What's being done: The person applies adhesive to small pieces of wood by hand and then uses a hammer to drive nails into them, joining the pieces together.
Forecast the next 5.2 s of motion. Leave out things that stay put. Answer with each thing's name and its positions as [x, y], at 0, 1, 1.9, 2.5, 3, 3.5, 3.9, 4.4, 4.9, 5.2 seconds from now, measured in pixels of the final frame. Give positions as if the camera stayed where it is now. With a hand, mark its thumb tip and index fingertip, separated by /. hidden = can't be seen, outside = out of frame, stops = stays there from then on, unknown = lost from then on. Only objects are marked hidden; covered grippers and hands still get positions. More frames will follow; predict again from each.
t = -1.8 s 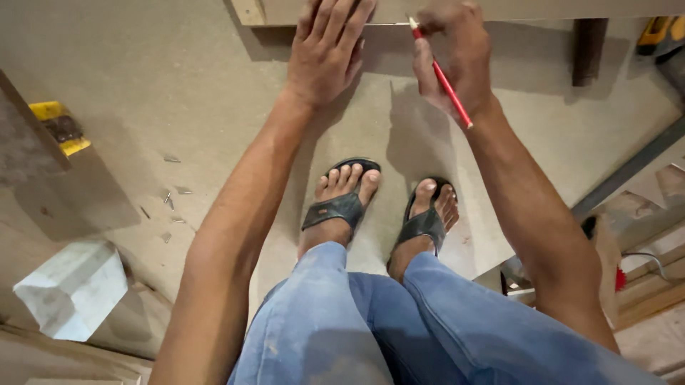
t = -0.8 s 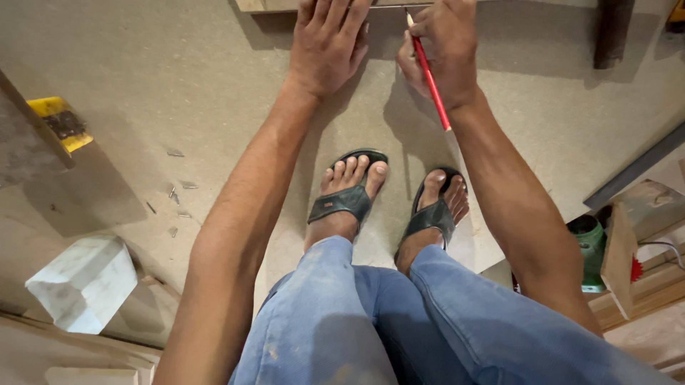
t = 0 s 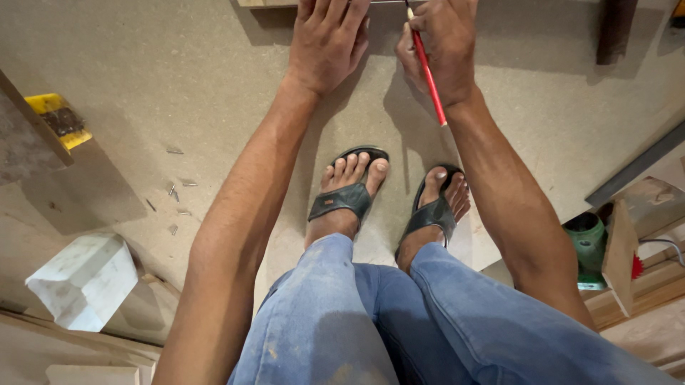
red pencil: [427, 68] [432, 73] [613, 178] outside [517, 198] [497, 188] [496, 199] [494, 199] [495, 197] [577, 239]
dark metal try square: [645, 160] [645, 160] [678, 130] [679, 290] [645, 192] [669, 168] [678, 174] [664, 173] [653, 170] [665, 176]
light wooden plank: [385, 2] [271, 3] [587, 32] [619, 135] [649, 179] [660, 161] [649, 160] [628, 147] [614, 138] [625, 146]
left hand: [358, 23]/outside [360, 21]/outside [417, 52]/[429, 11] [499, 70]/[501, 47] [534, 111]/[645, 46] [554, 109]/[634, 62] [546, 105]/[625, 65] [533, 99]/[613, 58] [530, 96]/[598, 54] [537, 96]/[607, 61]
right hand: [412, 26]/[413, 31] [414, 30]/[420, 31] [660, 179]/[666, 186] [674, 272]/[679, 268] [537, 192]/[545, 209] [518, 167]/[533, 183] [515, 168]/[522, 179] [515, 165]/[518, 176] [513, 164]/[517, 177] [604, 192]/[612, 171]

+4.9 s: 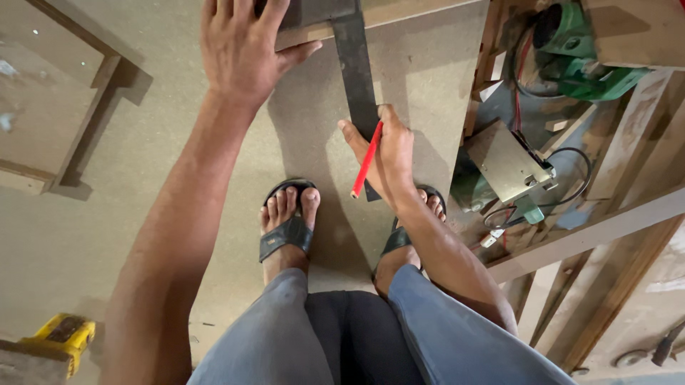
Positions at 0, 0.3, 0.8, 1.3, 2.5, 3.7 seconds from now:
red pencil: [367, 159] [444, 149] [409, 83] [405, 118] [381, 156] [381, 156]
dark metal try square: [354, 66] [356, 68] [349, 69] [353, 72] [529, 33] outside
light wooden plank: [417, 9] [428, 9] [421, 9] [424, 11] [468, 21] outside
left hand: [312, 53]/outside [307, 52]/outside [303, 55]/outside [303, 54]/outside [286, 48]/outside outside
right hand: [342, 124]/[368, 127] [414, 88]/[404, 62] [385, 50]/[378, 32] [377, 81]/[374, 71] [458, 121]/[443, 130] [424, 48]/[439, 44]

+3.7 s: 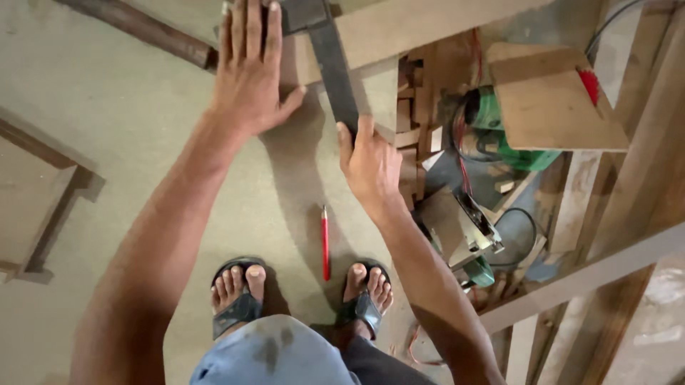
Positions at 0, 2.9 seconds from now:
dark metal try square: [331, 59] [411, 87]
green circular saw with wooden base plate: [541, 107] [510, 108]
left hand: [300, 86]/[272, 7] [366, 36]/[358, 27]
right hand: [343, 130]/[361, 122] [552, 99]/[544, 96]

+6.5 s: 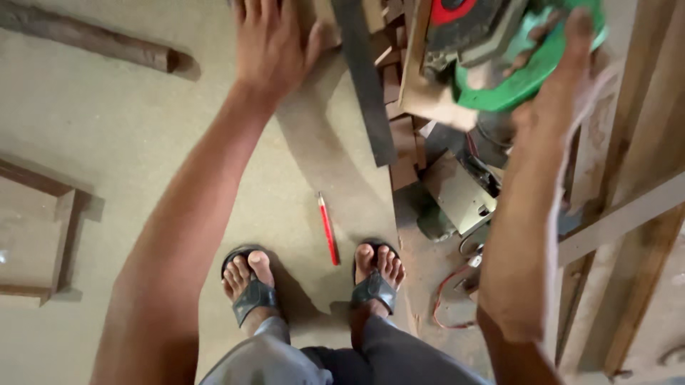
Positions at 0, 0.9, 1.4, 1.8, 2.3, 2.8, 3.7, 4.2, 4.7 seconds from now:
dark metal try square: [362, 70] [367, 32] outside outside outside stops
light wooden plank: [348, 16] outside [323, 6] [227, 18] [166, 98] [158, 195] [119, 201] stops
green circular saw with wooden base plate: [498, 51] [556, 24] stops
left hand: [317, 25]/outside [290, 48]/outside [310, 65]/[268, 12] [203, 82]/[185, 52] [151, 155]/[117, 149] [121, 230]/[76, 223] [137, 237]/[84, 234] [127, 237]/[106, 240] [125, 241]/[105, 244]
right hand: [579, 20]/[553, 30] [435, 134]/[465, 99] outside outside outside/[199, 34] [177, 160]/[181, 154] unknown

